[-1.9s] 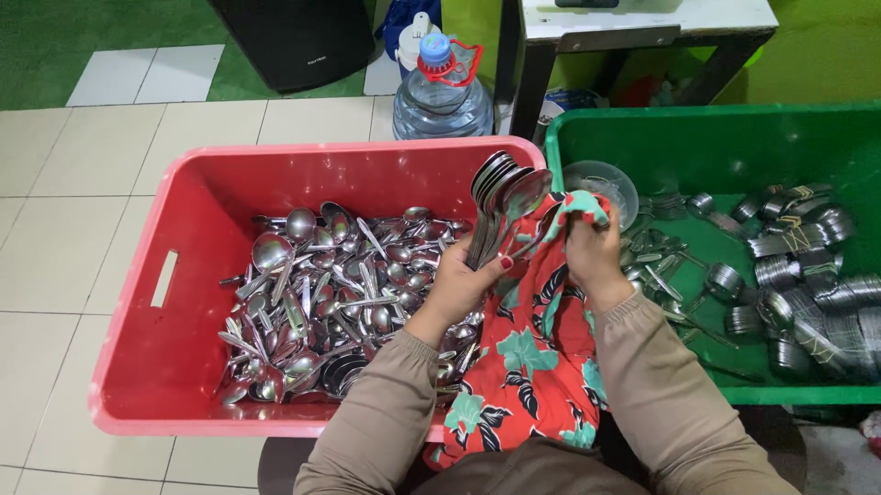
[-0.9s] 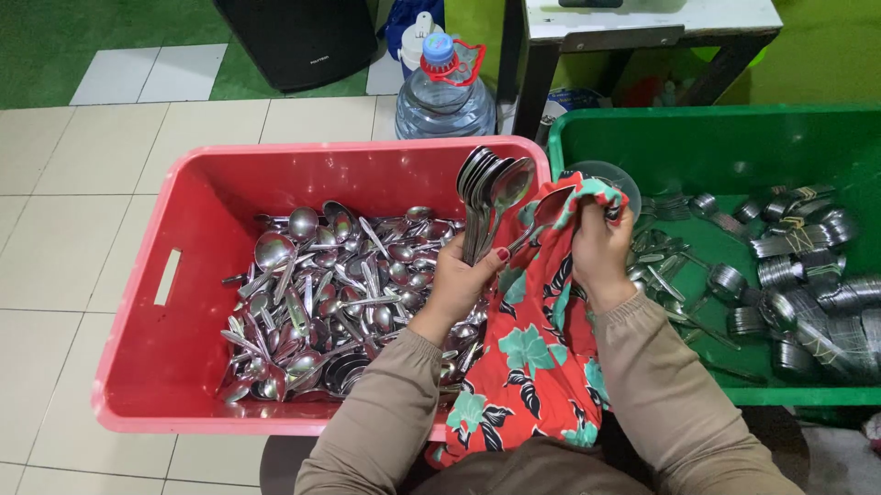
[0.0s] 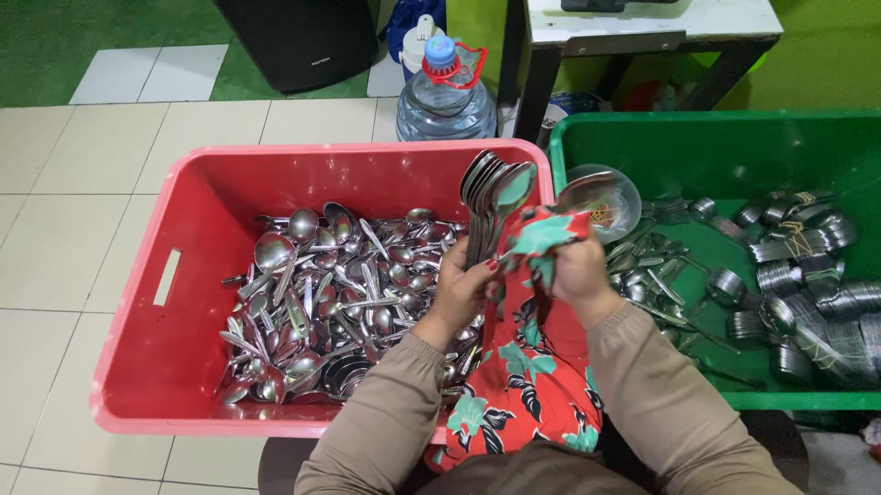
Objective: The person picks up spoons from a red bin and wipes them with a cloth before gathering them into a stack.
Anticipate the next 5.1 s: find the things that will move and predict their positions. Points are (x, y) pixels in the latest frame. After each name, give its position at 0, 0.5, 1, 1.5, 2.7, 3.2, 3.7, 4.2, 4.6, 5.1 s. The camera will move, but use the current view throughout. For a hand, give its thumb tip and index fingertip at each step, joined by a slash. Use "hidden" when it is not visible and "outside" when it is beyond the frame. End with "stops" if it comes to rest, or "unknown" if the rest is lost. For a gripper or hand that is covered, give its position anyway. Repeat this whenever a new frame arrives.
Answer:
bunch of metal spoons: (487, 203) (485, 205) (473, 199) (477, 197) (499, 208) (483, 207) (474, 208) (472, 205) (475, 204) (467, 202)
red floral cloth: (530, 346) (533, 341) (529, 348) (535, 326) (536, 334) (537, 332) (531, 340) (529, 348) (532, 338) (528, 349)
left hand: (493, 262)/(496, 248) (501, 264)/(496, 249) (491, 254)/(485, 242) (482, 249)/(483, 245) (510, 263)/(508, 255) (504, 257)/(499, 257) (501, 255)/(494, 255) (491, 254)/(490, 247) stops
right hand: (540, 235)/(533, 218) (574, 211)/(558, 206) (516, 247)/(509, 234) (583, 210)/(593, 194) (578, 209)/(575, 199) (598, 197)/(573, 188) (550, 216)/(538, 206) (517, 250)/(509, 238) (564, 214)/(552, 202) (516, 249)/(509, 237)

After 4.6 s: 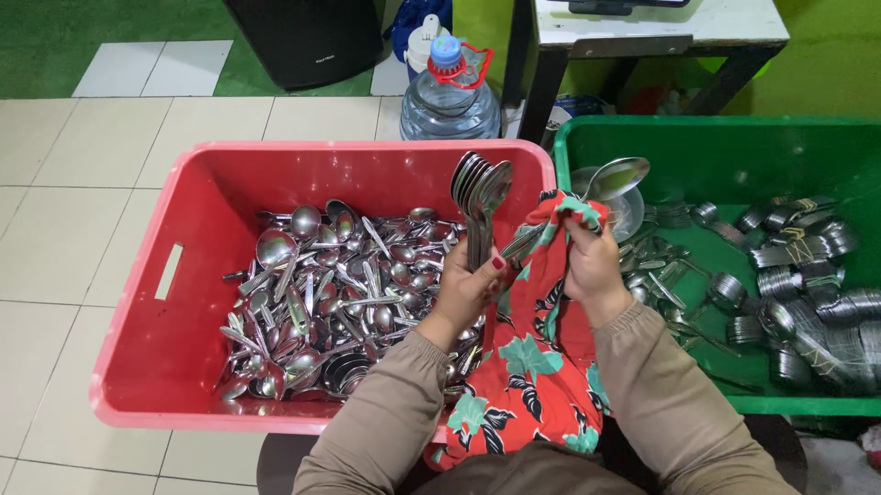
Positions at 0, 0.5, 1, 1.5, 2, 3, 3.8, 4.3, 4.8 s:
bunch of metal spoons: (479, 205) (471, 202) (480, 198) (517, 218) (504, 210) (492, 209) (477, 205) (470, 203) (499, 203)
left hand: (497, 259)/(493, 258) (495, 254)/(486, 251) (487, 244)/(499, 235) (517, 266)/(522, 259) (513, 264)/(511, 258) (510, 259)/(506, 258) (497, 261)/(491, 258) (506, 261)/(489, 257) (495, 255)/(509, 252)
right hand: (568, 216)/(556, 203) (519, 250)/(512, 238) (596, 213)/(601, 196) (579, 210)/(573, 172) (565, 216)/(577, 187) (575, 209)/(577, 198) (559, 222)/(548, 208) (521, 253)/(514, 248) (609, 203)/(599, 193)

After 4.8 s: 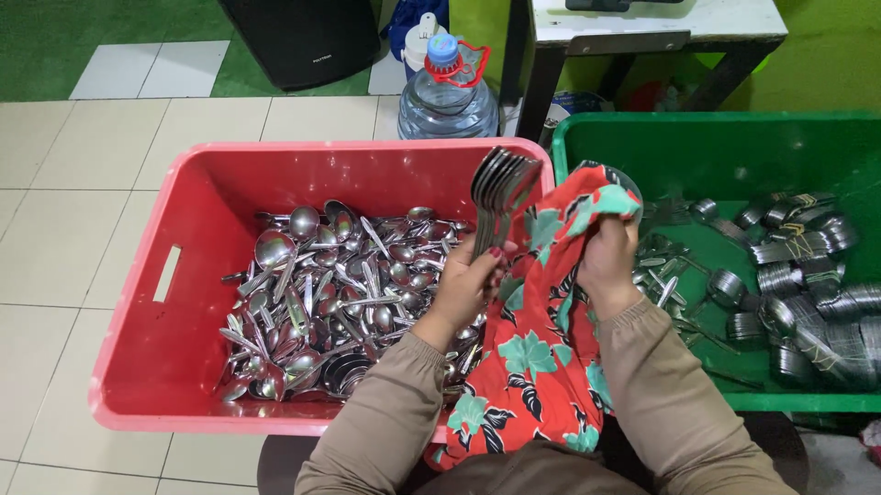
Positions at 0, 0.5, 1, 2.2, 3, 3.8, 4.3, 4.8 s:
bunch of metal spoons: (496, 201) (505, 211) (500, 208) (484, 203) (479, 206) (475, 202) (467, 199) (475, 194)
red floral cloth: (537, 327) (535, 341) (533, 342) (537, 334) (531, 346) (533, 342) (531, 341) (537, 329)
left hand: (493, 253)/(506, 250) (514, 267)/(517, 257) (519, 264)/(512, 260) (510, 257)/(503, 258) (506, 256)/(499, 254) (506, 258)/(491, 259) (483, 246)/(486, 244) (481, 239)/(498, 228)
right hand: (607, 199)/(596, 190) (550, 222)/(558, 200) (576, 212)/(560, 215) (587, 201)/(584, 194) (520, 243)/(511, 234) (552, 221)/(538, 219) (538, 225)/(533, 206) (603, 198)/(580, 187)

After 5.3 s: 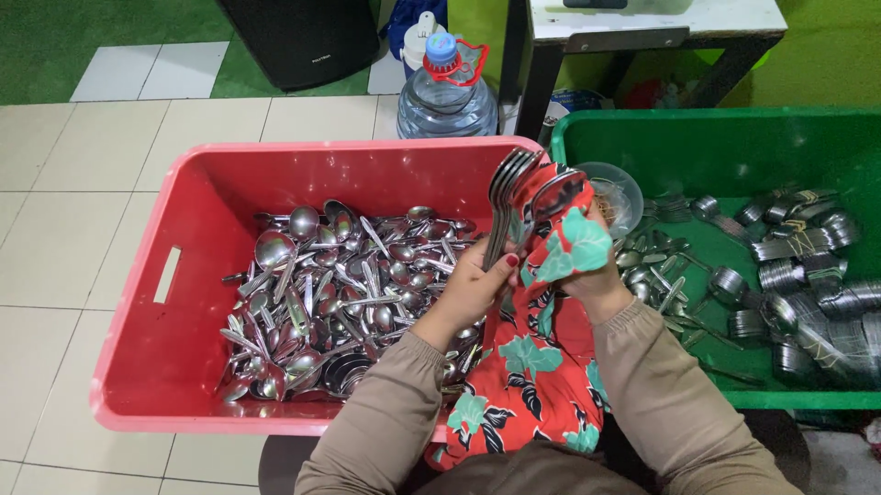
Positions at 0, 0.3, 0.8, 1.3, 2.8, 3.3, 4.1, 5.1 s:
bunch of metal spoons: (509, 205) (500, 209) (495, 207) (493, 204) (480, 202) (470, 200) (463, 195) (496, 207)
left hand: (509, 257)/(515, 252) (510, 264)/(513, 254) (511, 261)/(506, 259) (519, 259)/(507, 265) (512, 253)/(496, 257) (495, 249)/(489, 248) (504, 256)/(485, 251) (508, 264)/(505, 259)
right hand: (573, 213)/(557, 206) (552, 214)/(553, 194) (562, 206)/(557, 197) (570, 209)/(567, 211) (572, 205)/(566, 208) (521, 240)/(515, 232) (551, 222)/(540, 207) (551, 220)/(557, 193)

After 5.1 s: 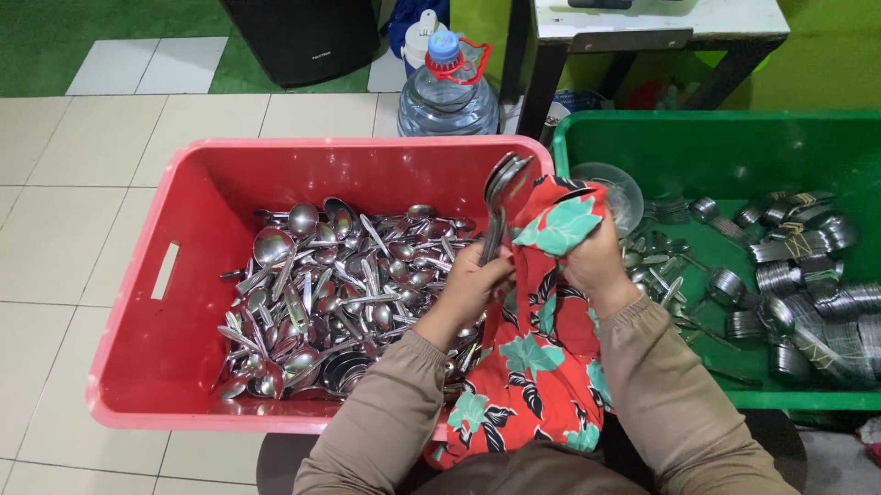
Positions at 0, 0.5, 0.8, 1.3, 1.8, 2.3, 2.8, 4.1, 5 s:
bunch of metal spoons: (498, 206) (497, 202) (498, 203) (482, 204) (476, 203) (478, 203) (475, 202) (471, 195) (446, 196)
left hand: (510, 263)/(508, 259) (510, 258)/(505, 256) (513, 259)/(508, 259) (510, 257)/(506, 260) (504, 256)/(499, 258) (501, 254)/(499, 257) (506, 252)/(496, 258) (483, 237)/(494, 230) (488, 249)/(476, 234)
right hand: (553, 219)/(560, 193) (567, 207)/(572, 188) (583, 198)/(579, 192) (578, 203)/(575, 199) (533, 237)/(531, 224) (592, 206)/(568, 201) (559, 223)/(546, 205) (587, 234)/(543, 188) (600, 237)/(570, 241)

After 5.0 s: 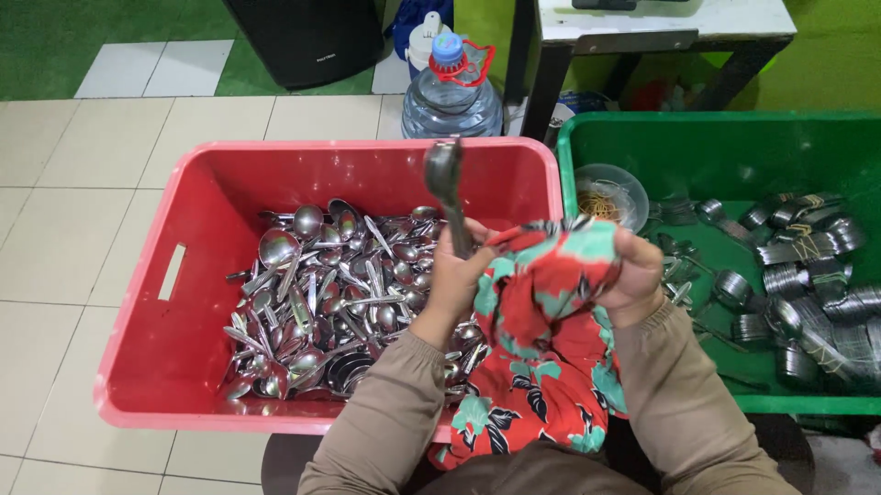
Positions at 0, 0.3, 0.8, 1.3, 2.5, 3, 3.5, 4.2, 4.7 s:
bunch of metal spoons: (449, 194) (478, 201) (505, 211) (476, 198) (515, 212) (521, 213) (512, 208) (501, 209) (497, 205)
red floral cloth: (540, 330) (563, 301) (550, 314) (575, 299) (545, 336) (544, 339) (548, 334) (541, 338) (541, 344)
left hand: (491, 247)/(479, 231) (508, 252)/(498, 241) (531, 270)/(524, 241) (510, 248)/(496, 244) (520, 261)/(524, 254) (526, 264)/(526, 259) (520, 258)/(522, 254) (515, 256)/(515, 253) (512, 252)/(515, 245)
right hand: (604, 235)/(574, 239) (703, 205)/(672, 155) (628, 203)/(596, 185) (705, 179)/(675, 155) (561, 226)/(573, 191) (592, 203)/(578, 203) (574, 212)/(577, 193) (570, 208)/(563, 199) (529, 244)/(523, 237)

